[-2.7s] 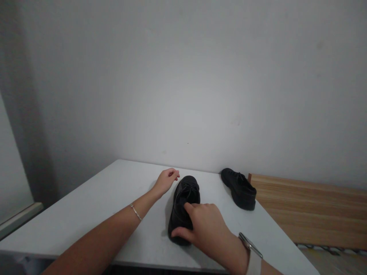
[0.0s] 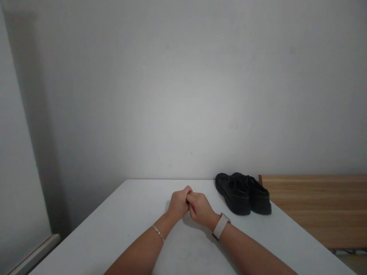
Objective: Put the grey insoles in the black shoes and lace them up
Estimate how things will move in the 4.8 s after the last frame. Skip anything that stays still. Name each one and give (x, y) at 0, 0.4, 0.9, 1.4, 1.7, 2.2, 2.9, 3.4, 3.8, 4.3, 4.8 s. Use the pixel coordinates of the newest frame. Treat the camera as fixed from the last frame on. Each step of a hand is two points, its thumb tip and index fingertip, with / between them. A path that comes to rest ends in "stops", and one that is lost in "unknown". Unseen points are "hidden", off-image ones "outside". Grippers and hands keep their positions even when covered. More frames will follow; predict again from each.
left hand: (190, 200)/(192, 199) (186, 199)/(193, 193) (185, 199)/(193, 192) (190, 192)/(190, 183) (194, 195)/(194, 190) (195, 196)/(193, 192) (198, 201)/(192, 197) (198, 201)/(192, 197) (198, 201)/(192, 197) (196, 195)/(192, 194) (191, 191)/(189, 191)
right hand: (191, 206)/(185, 207) (189, 206)/(181, 203) (188, 204)/(180, 202) (191, 191)/(190, 187) (191, 191)/(193, 188) (192, 193)/(192, 187) (193, 198)/(190, 187) (193, 198)/(190, 187) (193, 199)/(190, 188) (203, 186)/(201, 182) (230, 194)/(232, 190)

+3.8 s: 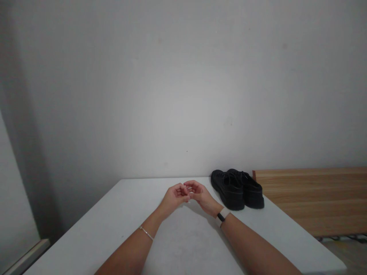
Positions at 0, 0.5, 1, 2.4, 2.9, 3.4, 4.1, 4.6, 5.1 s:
black shoe: (228, 190) (228, 190) (222, 191) (176, 221) (181, 218) (184, 218) stops
black shoelace: (227, 178) (227, 178) hidden (178, 193) (184, 191) (192, 188) (187, 194) stops
left hand: (193, 198)/(187, 195) (191, 193)/(187, 191) (186, 188)/(185, 188) (182, 195)/(183, 192) (184, 194)/(185, 191) (182, 192)/(183, 191) (180, 192)/(178, 194) (181, 189)/(178, 191) (179, 185)/(177, 187)
right hand: (188, 196)/(185, 185) (198, 183)/(196, 179) (225, 190)/(226, 186) (185, 198)/(184, 191) (189, 186)/(189, 189) (203, 177)/(200, 181) (193, 188)/(193, 191) (193, 185)/(193, 188) (193, 184)/(194, 187)

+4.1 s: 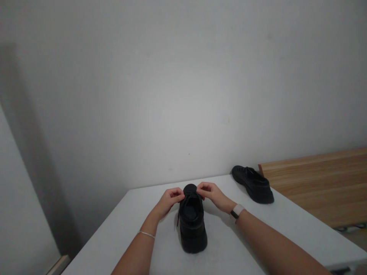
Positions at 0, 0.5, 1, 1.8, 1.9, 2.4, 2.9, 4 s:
black shoelace: (190, 197) (190, 197) (190, 196) (190, 192) (190, 193) (186, 190) (189, 194) (187, 193)
left hand: (185, 196)/(184, 198) (185, 193)/(183, 195) (183, 189)/(181, 191) (179, 187)/(178, 184) (177, 186)/(177, 184) (177, 186)/(177, 192) (182, 190)/(180, 195) (178, 185)/(176, 189)
right hand: (197, 190)/(198, 193) (197, 187)/(198, 190) (197, 187)/(199, 189) (201, 185)/(199, 181) (202, 183)/(199, 181) (209, 178)/(202, 175) (199, 188)/(200, 190) (203, 184)/(201, 181)

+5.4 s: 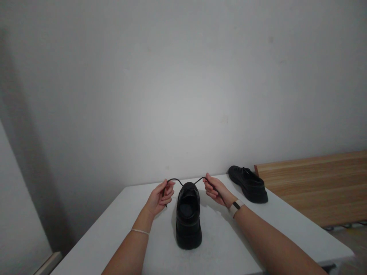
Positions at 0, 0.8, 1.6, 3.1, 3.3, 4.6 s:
black shoelace: (188, 186) (189, 192) (188, 195) (188, 189) stops
left hand: (167, 179)/(173, 187) (183, 191)/(182, 193) (183, 192)/(180, 196) (179, 191)/(178, 188) (183, 191)/(182, 192) (178, 182)/(180, 189)
right hand: (207, 173)/(204, 183) (196, 189)/(197, 191) (196, 189)/(197, 192) (201, 184)/(199, 178) (200, 184)/(200, 179) (201, 180)/(199, 172)

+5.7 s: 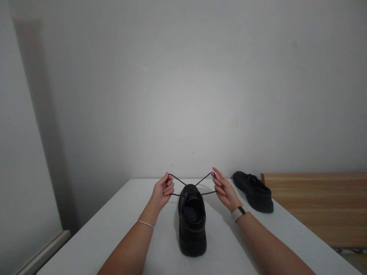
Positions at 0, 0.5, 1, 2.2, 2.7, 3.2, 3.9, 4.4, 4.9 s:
black shoelace: (191, 186) (190, 186) (196, 190) (194, 191) (193, 171) (183, 152) (189, 142) (206, 154) (217, 141)
left hand: (168, 173)/(170, 178) (163, 171)/(165, 174) (166, 172)/(167, 175) (187, 190)/(185, 192) (181, 180)/(183, 175) (160, 156)/(161, 162) (200, 152)/(204, 161) (224, 180)/(221, 193) (203, 153)/(200, 161)
right hand: (216, 176)/(214, 169) (223, 174)/(221, 169) (210, 180)/(207, 182) (199, 188)/(199, 190) (206, 171)/(206, 170) (215, 150)/(215, 152) (192, 122)/(193, 125) (211, 131)/(212, 133) (247, 117)/(250, 119)

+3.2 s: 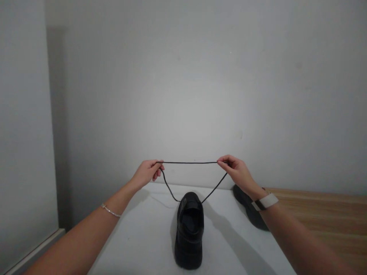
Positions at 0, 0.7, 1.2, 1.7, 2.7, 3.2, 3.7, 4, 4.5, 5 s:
black shoe: (189, 231) (189, 231) (189, 231) (189, 231) (186, 235) (187, 234) (185, 235) stops
black shoelace: (190, 163) (195, 153) (211, 166) (222, 153) (107, 241) (111, 237) (97, 243) (94, 246) (90, 242) (90, 242)
grey insole: (190, 225) (190, 225) (190, 225) (190, 225) hidden hidden (186, 218) (190, 205) (186, 171) (104, 231)
left hand: (163, 162)/(164, 168) (203, 162)/(207, 171) (225, 192)/(221, 205) (207, 164)/(203, 171) (135, 199)/(131, 208) (126, 245)/(132, 225) (125, 244)/(132, 224) (125, 245)/(132, 224) (124, 241)/(126, 213) (96, 247)/(82, 220)
right hand: (218, 161)/(218, 162) (198, 132)/(199, 134) (215, 142)/(216, 144) (252, 131)/(254, 134) (191, 228)/(188, 235) (191, 237)/(186, 237) (189, 222)/(187, 228) (189, 200)/(190, 204) (202, 163)/(200, 166) (72, 266)/(83, 254)

